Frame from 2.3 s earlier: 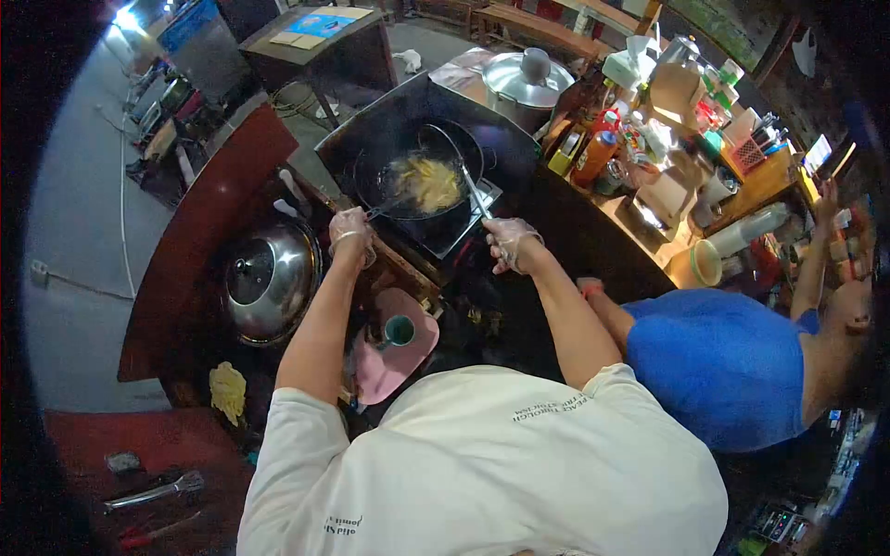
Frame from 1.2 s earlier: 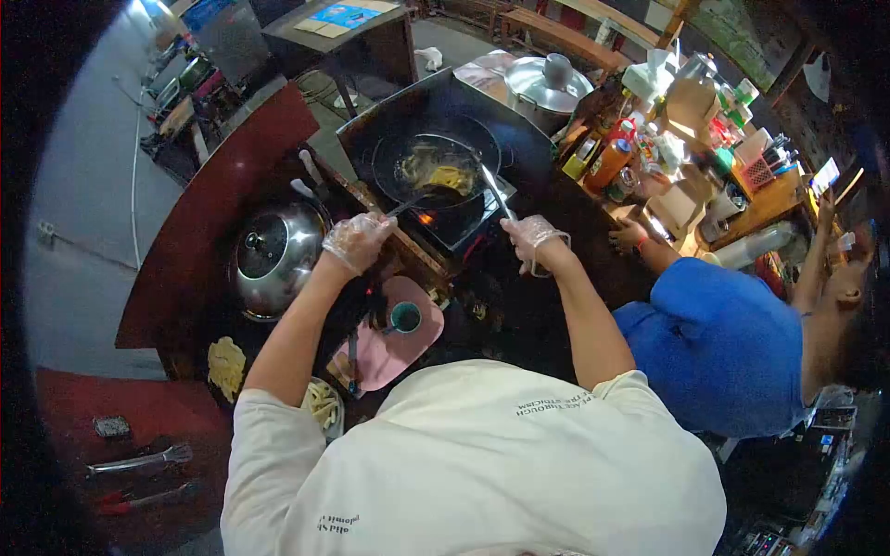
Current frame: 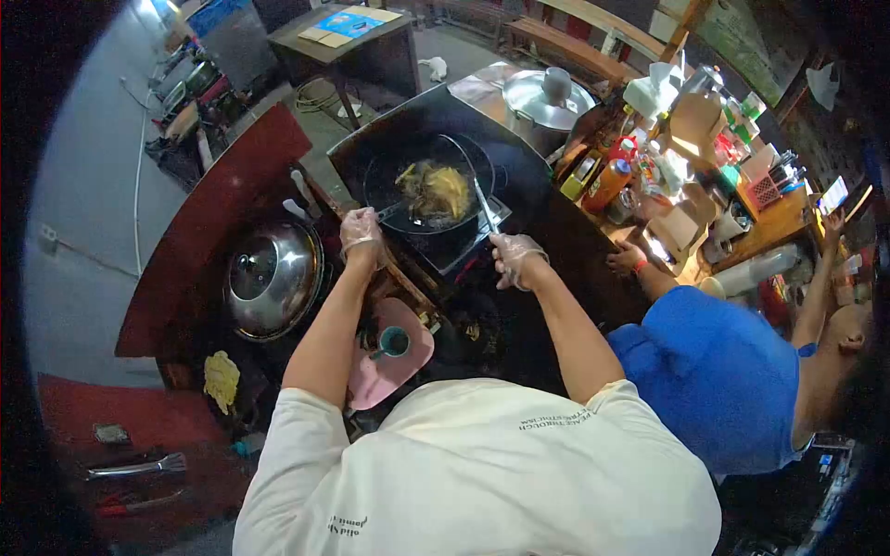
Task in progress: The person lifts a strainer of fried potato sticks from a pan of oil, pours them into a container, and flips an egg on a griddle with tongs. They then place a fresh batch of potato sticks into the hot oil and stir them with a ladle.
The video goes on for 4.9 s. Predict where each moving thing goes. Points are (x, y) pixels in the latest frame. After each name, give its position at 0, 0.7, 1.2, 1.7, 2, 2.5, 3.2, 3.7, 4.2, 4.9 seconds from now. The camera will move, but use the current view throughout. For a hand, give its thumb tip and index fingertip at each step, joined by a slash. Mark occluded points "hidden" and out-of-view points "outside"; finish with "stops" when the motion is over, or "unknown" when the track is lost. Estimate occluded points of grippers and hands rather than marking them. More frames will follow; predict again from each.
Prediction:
metal mesh strainer: (462, 164) (458, 163) (461, 148) (460, 140) (462, 152) (453, 167) (465, 144) (464, 167) (470, 167) (472, 164)
metal ladle with pink handle: (392, 207) (426, 198) (368, 179) (374, 179) (366, 205) (385, 216) (383, 171) (372, 202) (395, 226) (395, 164)
left hand: (371, 211)/(371, 213) (411, 219)/(410, 215) (358, 202)/(357, 198) (351, 204)/(350, 199) (339, 216)/(334, 221) (357, 224)/(355, 228) (355, 195)/(358, 183) (329, 214)/(329, 215) (354, 231)/(357, 237) (369, 186)/(369, 178)
right hand: (490, 236)/(491, 251) (499, 227)/(502, 236) (497, 219)/(506, 235) (500, 205)/(507, 231) (499, 218)/(506, 241) (508, 229)/(511, 239) (506, 201)/(518, 218) (515, 229)/(524, 245) (521, 223)/(531, 232) (522, 208)/(526, 220)

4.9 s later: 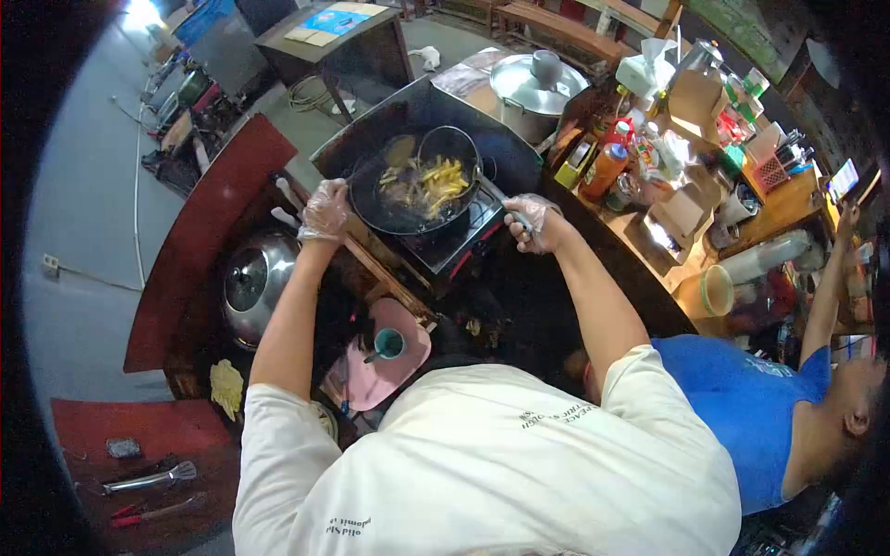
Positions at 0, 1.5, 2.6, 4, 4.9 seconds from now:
metal mesh strainer: (451, 161) (438, 184) (445, 167) (446, 167) (424, 180)
metal ladle with pink handle: (370, 168) (373, 208) (349, 209) (343, 188) (354, 214)
left hand: (345, 193)/(345, 185) (339, 211)/(345, 216) (302, 209)/(305, 215) (313, 205)/(312, 199) (334, 224)/(329, 226)
right hand: (507, 203)/(512, 216) (505, 221)/(511, 237) (513, 225)/(522, 235) (502, 219)/(504, 226) (475, 256)/(492, 266)

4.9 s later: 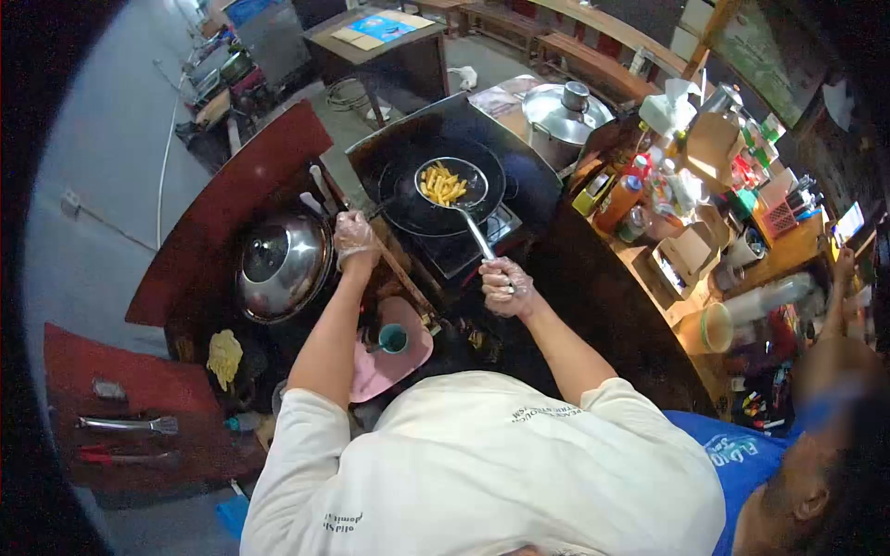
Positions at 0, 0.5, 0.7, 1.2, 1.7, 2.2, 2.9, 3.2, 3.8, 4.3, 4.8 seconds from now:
metal mesh strainer: (452, 183) (421, 159) (422, 160) (412, 186) (420, 163) (421, 157) (403, 116) (414, 169) (418, 163) stops
metal ladle with pink handle: (381, 207) (391, 222) stops
batch of golden fried potato sticks: (444, 185) (413, 158) (414, 159) (416, 187) (426, 165) (425, 160) (411, 120) (419, 174) (424, 162) stops
yellowish plastic container with green rim: (706, 329) (706, 329) (706, 329) (706, 329) (706, 329) (542, 242) (535, 206) (531, 208) (522, 221) (508, 207) (497, 188)
left hand: (361, 213)/(355, 214) (453, 265)/(445, 269) (443, 267)/(440, 267) (415, 251)/(414, 258) (415, 241)/(414, 249) (403, 250)/(408, 251) (380, 230)/(388, 228) (394, 246)/(398, 249) (401, 254)/(401, 261) (401, 252)/(397, 262) (399, 247)/(398, 256)
right hand: (489, 260)/(503, 272) (432, 276)/(445, 291) (418, 284)/(416, 297) (518, 370)/(506, 380) (583, 269)/(574, 276) (558, 255)/(532, 256) (566, 207)/(543, 209) (568, 203)/(541, 217) (560, 213)/(538, 233) (542, 193)/(526, 210) (522, 159)/(514, 184)

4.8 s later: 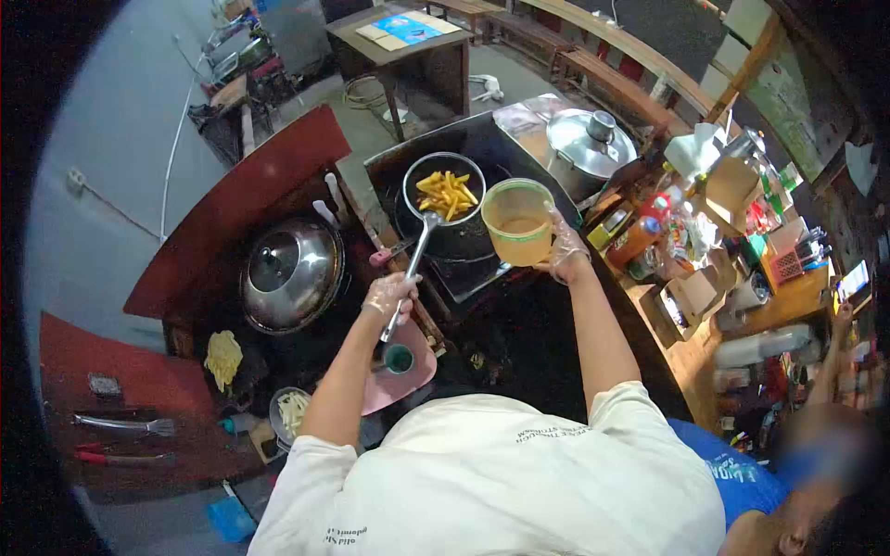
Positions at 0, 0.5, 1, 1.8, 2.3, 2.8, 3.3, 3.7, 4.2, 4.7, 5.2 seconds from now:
metal mesh strainer: (444, 190) (445, 187) (448, 182) (434, 147) (411, 133) (449, 183) (452, 254) (459, 267) (442, 213) (444, 215) (498, 175)
batch of golden fried potato sticks: (446, 193) (450, 184) (450, 180) (443, 165) (487, 191) (675, 350) (689, 365) (689, 362) hidden hidden hidden
yellowish plastic container with green rim: (519, 221) (519, 207) (522, 204) (459, 188) (488, 191) (679, 348) (698, 363) stops
clear bowl of raw potato sticks: (291, 413) (291, 413) (291, 413) (291, 413) (291, 413) (291, 413) (291, 413) (291, 413) (283, 417) (285, 420) (292, 348)
left hand: (417, 278)/(414, 287) (423, 281)/(427, 282) (426, 276)/(429, 279) (403, 255)/(396, 253) (390, 253)/(393, 250) (422, 280)/(427, 276) (463, 262)/(461, 272) (461, 266)/(463, 280) (301, 432)/(298, 434) (301, 440)/(294, 433) (273, 367)/(274, 352)
right hand: (551, 201)/(537, 221) (547, 189)/(527, 200) (551, 186)/(530, 197) (467, 162)/(463, 175) (513, 181)/(498, 187) (688, 379)/(678, 355) (708, 380)/(700, 365) (594, 348)/(581, 349) (483, 288)/(471, 310) (463, 266)/(463, 272) (533, 266)/(538, 278)

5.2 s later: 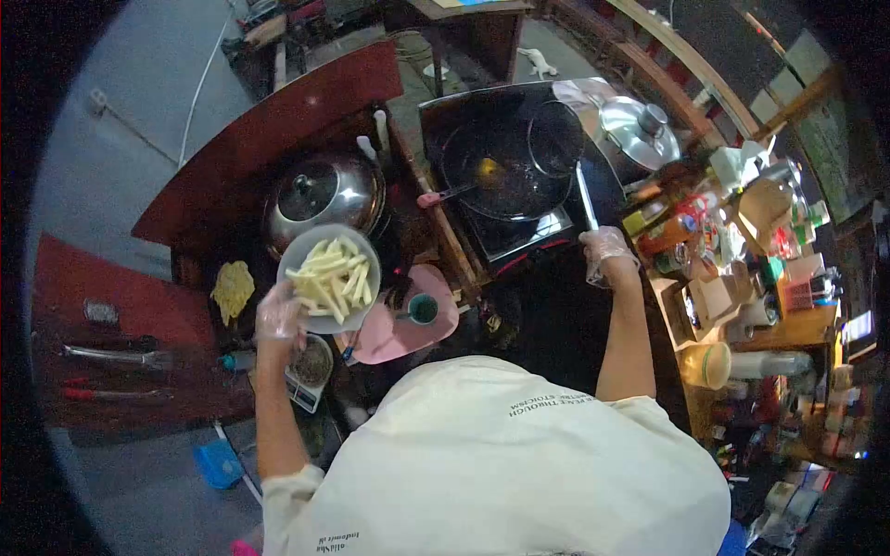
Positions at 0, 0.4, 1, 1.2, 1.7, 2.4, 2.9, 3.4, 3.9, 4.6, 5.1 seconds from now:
metal mesh strainer: (558, 142) (575, 158) (574, 156) (564, 153) (544, 158) (516, 164) (521, 163) (521, 163) (534, 152) (545, 139) (552, 142)
metal ladle with pink handle: (456, 190) (456, 190) (456, 190) (456, 190) (456, 190) (456, 190) (456, 190) (456, 190) (467, 175) (476, 193) (486, 195)
clear bowl of raw potato sticks: (331, 278) (482, 162) (466, 138) (437, 134) (269, 319) (303, 362) stops
left hand: (300, 299)/(301, 283) (448, 158)/(453, 160) (436, 138)/(440, 137) (401, 144)/(401, 142) (261, 355)/(255, 341) (306, 383)/(303, 378) (301, 388)/(309, 387) (368, 282)/(354, 268) (450, 177)/(440, 173) (453, 189)/(443, 191) (468, 200)/(463, 213)
right hand: (582, 235)/(584, 248) (608, 262)/(605, 264) (603, 250)/(606, 260) (600, 239)/(602, 250) (577, 237)/(580, 243) (568, 226)/(542, 240) (537, 259)/(541, 257) (562, 233)/(549, 251) (560, 233)/(565, 240) (576, 240)/(577, 236) (589, 241)/(586, 239)

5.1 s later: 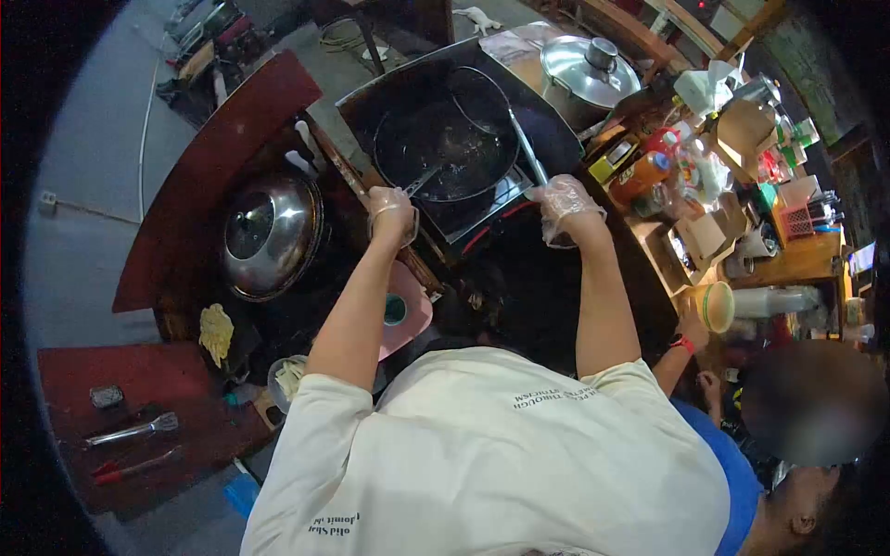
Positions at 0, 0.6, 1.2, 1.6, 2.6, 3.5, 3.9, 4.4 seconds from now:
metal mesh strainer: (483, 104) (486, 88) (481, 111) (464, 108) (446, 146) (480, 107) (486, 102) (483, 99)
metal ladle with pink handle: (427, 178) (433, 160) (428, 175) (426, 184) (426, 184) (441, 171) (432, 138) (395, 141)
left hand: (402, 192)/(401, 206) (407, 180)/(412, 184) (416, 217)/(400, 201) (255, 382)/(261, 385) (251, 381)/(253, 389) (419, 212)/(414, 207) (415, 130)/(403, 133) (375, 142)/(368, 139)
right hand: (541, 208)/(538, 206) (538, 171)/(555, 181) (536, 186)/(536, 176) (520, 195)/(532, 198) (488, 247)/(479, 242) (528, 237)/(526, 221) (529, 206)/(542, 214) (541, 212)/(534, 195)

